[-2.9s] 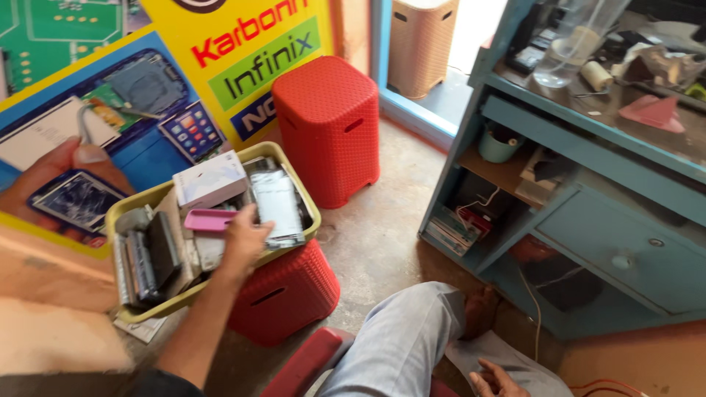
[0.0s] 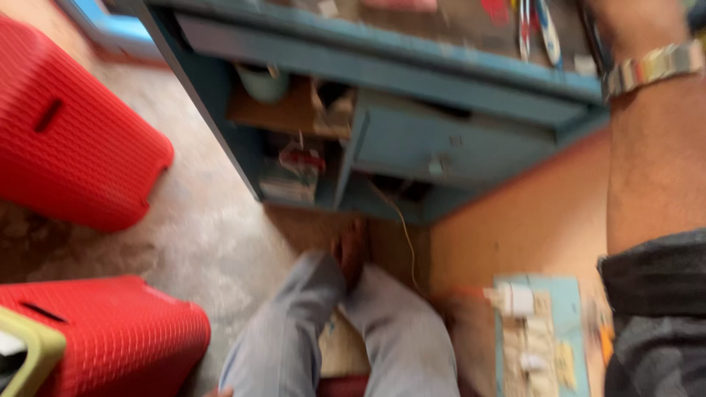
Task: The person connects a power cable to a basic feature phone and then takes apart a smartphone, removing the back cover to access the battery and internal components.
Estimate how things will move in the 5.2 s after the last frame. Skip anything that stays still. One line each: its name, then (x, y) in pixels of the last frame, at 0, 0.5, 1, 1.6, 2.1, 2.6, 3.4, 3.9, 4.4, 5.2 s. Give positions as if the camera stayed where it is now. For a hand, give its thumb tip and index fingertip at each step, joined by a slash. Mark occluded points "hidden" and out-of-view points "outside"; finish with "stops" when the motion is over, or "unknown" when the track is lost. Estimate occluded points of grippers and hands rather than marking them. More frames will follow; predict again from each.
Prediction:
black keypad feature phone: outside outside outside outside outside outside hidden hidden outside (343, 278)
small black phone battery: hidden (480, 303) (423, 333) (439, 349) hidden hidden hidden hidden (425, 332) (434, 359)
left hand: (232, 394)/(225, 364) outside/(241, 373) outside/(279, 381) (450, 306)/(443, 284) (346, 353)/(342, 335) (349, 349)/(346, 332) outside outside (223, 42)/outside (330, 334)/(316, 269)

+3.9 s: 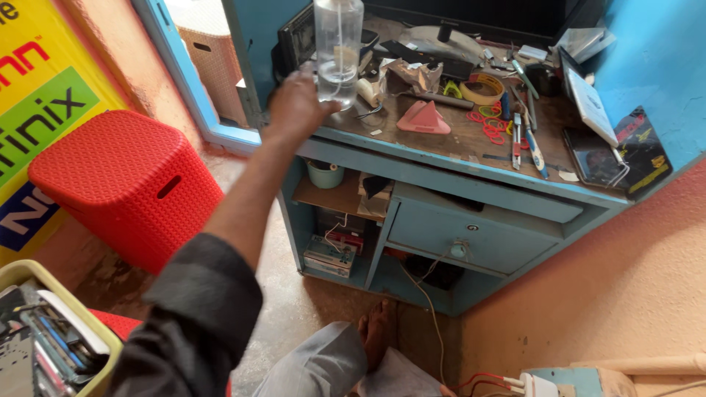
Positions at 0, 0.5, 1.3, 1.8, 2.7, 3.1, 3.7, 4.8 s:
black keypad feature phone: hidden (293, 101) (359, 304) outside outside (354, 395) (467, 344) (426, 360)
red charging cable: (472, 379) (472, 379) (472, 379) (472, 379) (472, 379) (472, 379) (481, 373) outside
left hand: (344, 103)/(309, 70) (296, 135)/(288, 111) (345, 345)/(340, 293) outside/(384, 393) outside/(381, 387) outside/(379, 384) (470, 367)/(472, 346) (438, 377)/(446, 348)
right hand: (432, 378)/(441, 369) (430, 380)/(441, 370) outside/(431, 387) outside outside outside outside/(466, 380) outside/(376, 388)

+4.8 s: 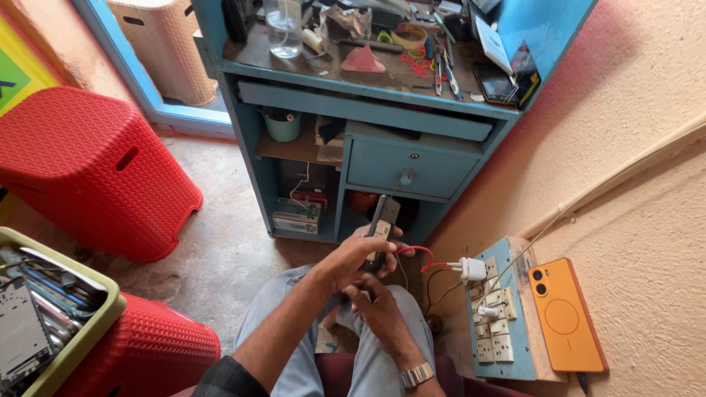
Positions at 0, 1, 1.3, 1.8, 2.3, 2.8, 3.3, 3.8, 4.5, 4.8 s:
black keypad feature phone: (381, 232) (303, 259) (328, 292) (287, 268) (353, 363) (345, 367) (335, 361) (297, 262) (295, 267) (286, 267)
small black phone battery: hidden (395, 315) (398, 347) (399, 322) (400, 296) (460, 249) (482, 248) (421, 285) (343, 332) (339, 335)
red charging cable: (419, 251) (359, 265) (384, 304) (368, 360) (370, 308) (392, 288) (401, 283) (334, 391) (316, 391) (313, 393)
left hand: (391, 245)/(397, 232) (315, 250)/(326, 242) (332, 276)/(346, 287) (303, 277)/(320, 251) (352, 392)/(362, 360) (338, 384)/(343, 364) (325, 380)/(332, 357) (266, 246)/(309, 234) (257, 254)/(306, 238) (254, 253)/(297, 233)
right hand: (351, 288)/(350, 281) (409, 283)/(391, 279) (414, 322)/(396, 312) (364, 367)/(360, 369) (392, 277)/(386, 258) (454, 224)/(448, 213) (483, 217)/(473, 200) (370, 300)/(363, 301) (320, 315)/(325, 315) (319, 315)/(326, 317)

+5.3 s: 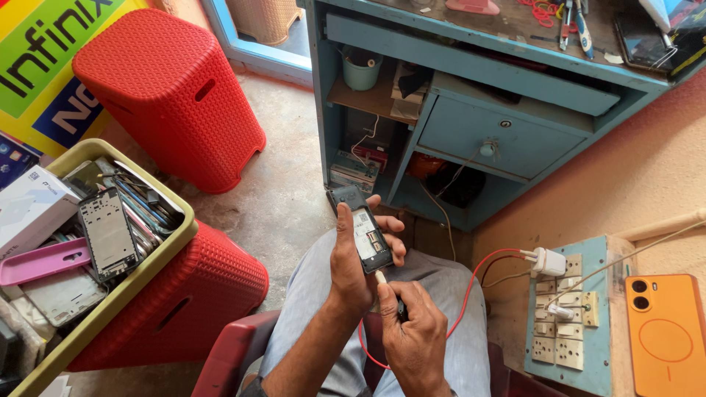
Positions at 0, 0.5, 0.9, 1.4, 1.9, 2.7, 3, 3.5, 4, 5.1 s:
black keypad feature phone: (361, 228) (359, 229) (419, 239) (426, 244) (430, 248) (422, 246) (422, 248) (422, 245) (415, 237) (415, 240)
small black phone battery: (400, 311) (399, 312) (441, 312) (472, 294) (488, 286) (443, 240) (437, 238) (455, 233) (462, 283) (422, 241)
red charging cable: (379, 365) (378, 355) (395, 365) (402, 363) stops
left hand: (336, 208)/(377, 198) (339, 213)/(375, 196) (424, 265)/(402, 204) (425, 273)/(409, 218) (425, 278)/(408, 229) (395, 234)/(433, 262) (394, 233)/(435, 256) (396, 237)/(430, 266) (392, 238)/(424, 263) (384, 235)/(426, 258)
right hand: (382, 286)/(386, 290) (381, 287)/(385, 287) (446, 283)/(438, 275) (497, 278)/(479, 262) (509, 278)/(490, 254) (469, 238)/(466, 223) (462, 232)/(456, 219) (477, 242)/(471, 224) (470, 270)/(470, 240) (427, 251)/(432, 219)

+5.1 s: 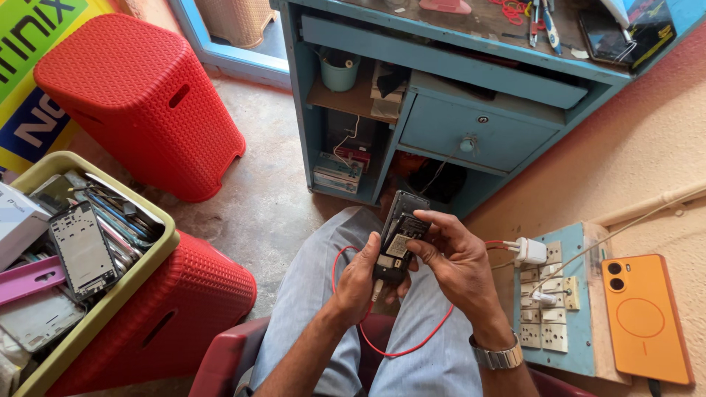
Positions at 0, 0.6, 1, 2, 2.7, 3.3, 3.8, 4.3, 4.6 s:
black keypad feature phone: (399, 237) (396, 235) (425, 240) (421, 252) (407, 242) (388, 240) (388, 245) (393, 247) (395, 248)
red charging cable: (393, 355) (394, 356) (399, 354) (386, 334) (397, 317) (472, 257) (501, 251) (462, 271) (436, 285)
left hand: (368, 233)/(411, 253) (382, 240)/(405, 246) (422, 272)/(406, 220) (411, 240)/(418, 236) (403, 232)/(407, 231) (384, 233)/(385, 235) (384, 240)/(385, 240) (396, 215)/(392, 209) (388, 201)/(383, 188)
right hand: (411, 247)/(414, 215) (395, 272)/(400, 246) (439, 254)/(421, 252) (442, 250)/(425, 250) (425, 260)/(412, 260) (420, 265)/(412, 269) (449, 182)/(442, 185) outside outside

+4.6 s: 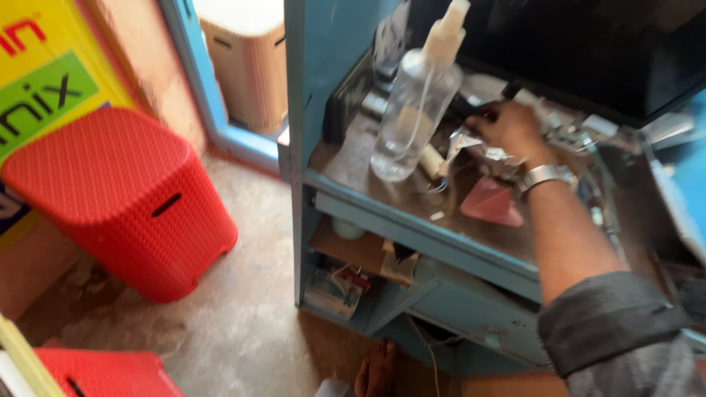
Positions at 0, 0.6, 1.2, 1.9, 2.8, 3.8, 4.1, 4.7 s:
black phone back cover: (469, 111) (482, 326) outside outside outside outside outside hidden
left hand: (384, 349)/(381, 331) outside outside outside outside outside outside outside
right hand: (468, 126)/(480, 114) (670, 211)/(640, 203) outside outside outside outside outside outside

